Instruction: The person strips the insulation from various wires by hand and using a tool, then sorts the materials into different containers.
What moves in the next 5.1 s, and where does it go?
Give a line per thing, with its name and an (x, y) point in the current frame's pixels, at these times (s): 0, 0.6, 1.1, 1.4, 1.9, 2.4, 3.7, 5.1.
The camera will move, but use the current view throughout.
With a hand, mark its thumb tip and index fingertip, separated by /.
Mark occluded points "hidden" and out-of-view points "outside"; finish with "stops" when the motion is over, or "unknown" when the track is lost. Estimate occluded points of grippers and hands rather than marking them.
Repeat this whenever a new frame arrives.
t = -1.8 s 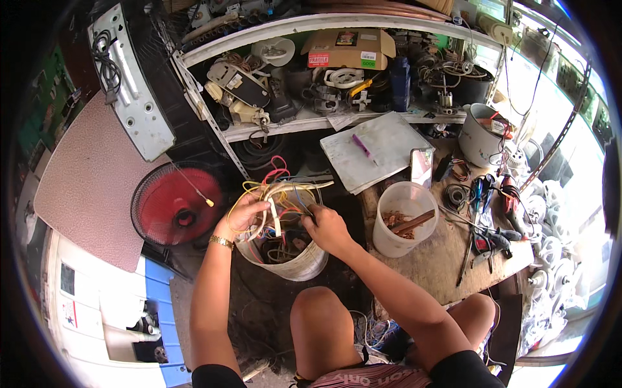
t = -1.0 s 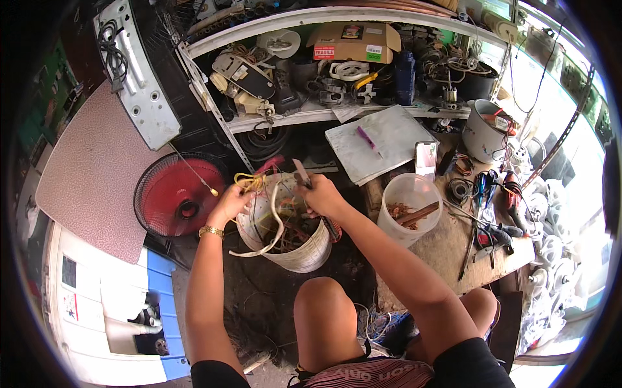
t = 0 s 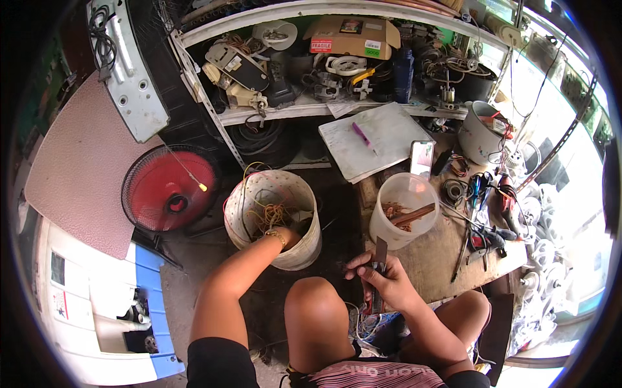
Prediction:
red-handled knife: (377, 275) (341, 252) (270, 202) (308, 209) (356, 162) (482, 112) hidden hidden
bundle of red, blue and black wires: hidden (247, 218) (256, 204) (279, 194) (306, 154) (387, 130) (497, 237) (469, 169)
thick white cable: (253, 221) (239, 212) (249, 212) (249, 222) (239, 215) (244, 227) hidden (228, 192)
tangle of thin yellow wire: (271, 213) (267, 196) (270, 211) (271, 219) (258, 229) stops
left hand: (295, 245)/(292, 243) (242, 180)/(243, 190) (253, 171)/(260, 178) (250, 179)/(259, 183) (248, 187)/(251, 192) (246, 208)/(241, 196) (529, 232)/(531, 221) (215, 163)/(225, 160)
right hand: (361, 269)/(352, 266) (324, 242)/(316, 241) (258, 208)/(263, 197) (297, 181)/(292, 183) (356, 107)/(343, 110) (468, 4)/(438, 15) (480, 304)/(496, 243) (511, 195)/(510, 188)

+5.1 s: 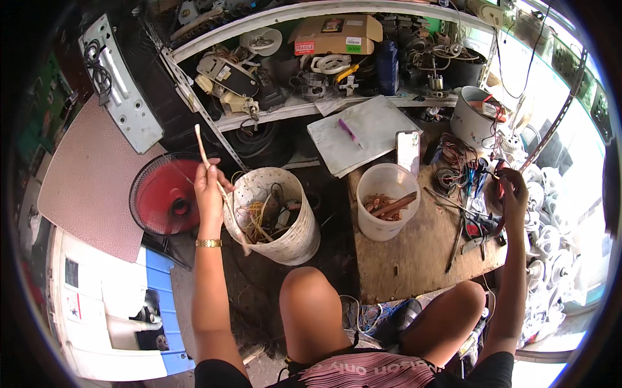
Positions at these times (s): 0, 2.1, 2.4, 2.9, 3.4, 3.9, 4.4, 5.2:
red-handled knife: hidden hidden hidden hidden (277, 211) (399, 318) (418, 320) (410, 303)
thick white cable: (221, 189) (256, 253) (239, 251) (249, 243) hidden hidden hidden hidden
dark grey power cord: (273, 202) (248, 202) (238, 211) (227, 202) (213, 177) (367, 335) (372, 322) (397, 297)
pink electrical plug: hidden (277, 226) (269, 223) (257, 219) (259, 169) (366, 304) (399, 291) (414, 292)
left hand: (211, 165)/(220, 162) (195, 154)/(204, 150) (182, 160)/(189, 149) (192, 132)/(197, 124) (123, 132)/(132, 115) (360, 318)/(360, 296) (378, 298)/(374, 297) (397, 297)/(395, 295)
right hand: (504, 180)/(503, 173) (291, 246)/(308, 221) (268, 216)/(274, 202) (260, 187)/(273, 174) (257, 169)/(267, 161) (375, 304)/(373, 299) (425, 303)/(421, 297) (409, 311)/(413, 307)

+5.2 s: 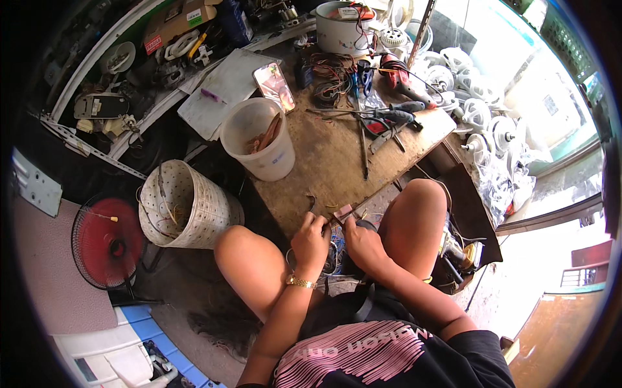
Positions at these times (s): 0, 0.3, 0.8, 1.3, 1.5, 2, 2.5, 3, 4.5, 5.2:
red-handled knife: (347, 226) (345, 225) hidden hidden hidden hidden (340, 196) (351, 246) (375, 215) (361, 247)
dark grey power cord: (328, 225) (328, 224) (329, 217) (327, 221) (328, 220) (323, 245) (313, 263) (300, 261) (315, 244) (289, 239)
pink electrical plug: (342, 212) (343, 211) (342, 207) (334, 203) (333, 201) (332, 201) (326, 192) (335, 264) (330, 277) (330, 277)
left hand: (328, 225)/(325, 224) (327, 225)/(325, 224) (326, 224)/(327, 223) (324, 219)/(323, 220) (325, 219)/(323, 220) (318, 211)/(314, 209) (304, 221)/(302, 222) (258, 212)/(259, 212) (268, 242)/(289, 249) (219, 232)/(235, 244)
right hand: (351, 234)/(353, 229) (348, 233)/(349, 230) (345, 229)/(347, 227) (337, 224)/(341, 223) (336, 223)/(339, 222) (331, 223)/(333, 223) (334, 200)/(341, 197) (335, 253)/(342, 235) (351, 211)/(350, 210) (346, 249)/(345, 247)

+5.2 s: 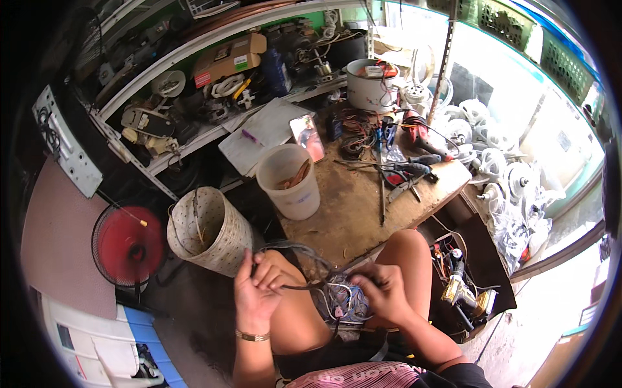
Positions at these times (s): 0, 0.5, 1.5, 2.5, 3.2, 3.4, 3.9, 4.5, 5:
red-handled knife: (367, 278) (371, 269) (391, 244) (333, 289) (345, 286) (364, 274) (411, 293) (477, 223) (428, 212)
dark grey power cord: (303, 264) (314, 264) (295, 248) (306, 282) (296, 311) (306, 302) (340, 319) (345, 273) (408, 245)
left hand: (243, 249)/(255, 261) (286, 257)/(285, 255) (244, 259)/(260, 277) (288, 283)/(294, 280) (264, 279)/(269, 285) (294, 294)/(293, 298) (291, 342)/(294, 340) (193, 294)/(200, 294) (166, 277)/(160, 281)
right hand: (353, 279)/(352, 278) (355, 278)/(355, 267) (384, 232)/(387, 220) (313, 308)/(312, 274) (320, 297)/(321, 274) (337, 290)/(334, 280) (402, 312)/(406, 291) (466, 230)/(469, 226) (425, 214)/(425, 205)

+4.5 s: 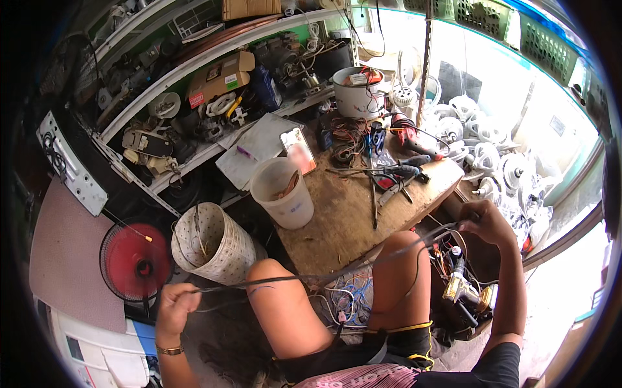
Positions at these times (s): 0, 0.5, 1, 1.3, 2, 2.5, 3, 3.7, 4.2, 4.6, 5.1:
red-handled knife: (470, 219) (418, 212) (343, 262) (358, 253) (360, 244) (347, 264) (358, 257) (358, 274) (346, 288) stops
dark grey power cord: (335, 274) (400, 245) (376, 244) (337, 245) (332, 229) (342, 227) (336, 228) (338, 227) (348, 229) stops
left hand: (197, 296)/(203, 296) (172, 282)/(167, 286) (323, 330)/(316, 320) (325, 328)/(319, 316) (320, 275)/(323, 274) (326, 270)/(326, 270) (331, 284)/(332, 290) (322, 275)/(320, 272) (334, 278)/(328, 277) stops
right hand: (459, 227)/(463, 222) (415, 214)/(415, 205) (317, 266)/(310, 266) (334, 265)/(329, 264) (334, 250)/(337, 251) (324, 270)/(326, 265) (341, 247)/(341, 259) (350, 261)/(344, 247) (346, 289)/(336, 265) stops

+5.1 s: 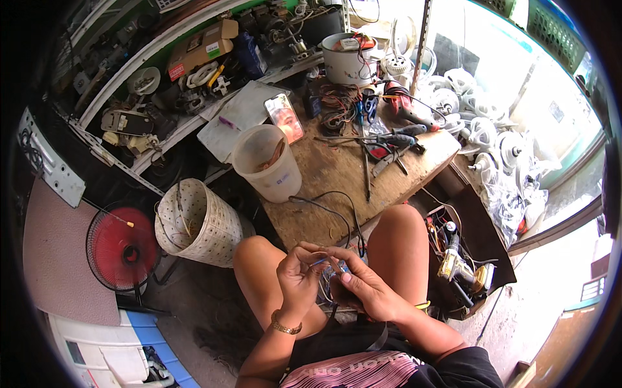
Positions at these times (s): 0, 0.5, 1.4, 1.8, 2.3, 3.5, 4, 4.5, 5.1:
red-handled knife: (343, 275) (346, 276) (353, 286) (353, 285) (352, 284) (357, 160) (353, 178) stops
dark grey power cord: (338, 205) (341, 205) (338, 206) (337, 207) (334, 206) (330, 198) (329, 195) (299, 209) (332, 282)
left hand: (329, 261)/(322, 258) (335, 261)/(330, 260) (338, 262)/(330, 262) (333, 264)/(332, 264) (326, 266)/(329, 264) (302, 245)/(296, 237) (294, 232)/(293, 230) (252, 237)/(264, 242) (138, 296)/(144, 298)
right hand: (344, 275)/(326, 251) (343, 271)/(331, 254) (349, 270)/(340, 259) (349, 270)/(344, 261) (348, 267)/(344, 261) (349, 162)/(360, 143) (292, 229)/(294, 231) (344, 221)/(336, 230) (516, 166)/(518, 174)

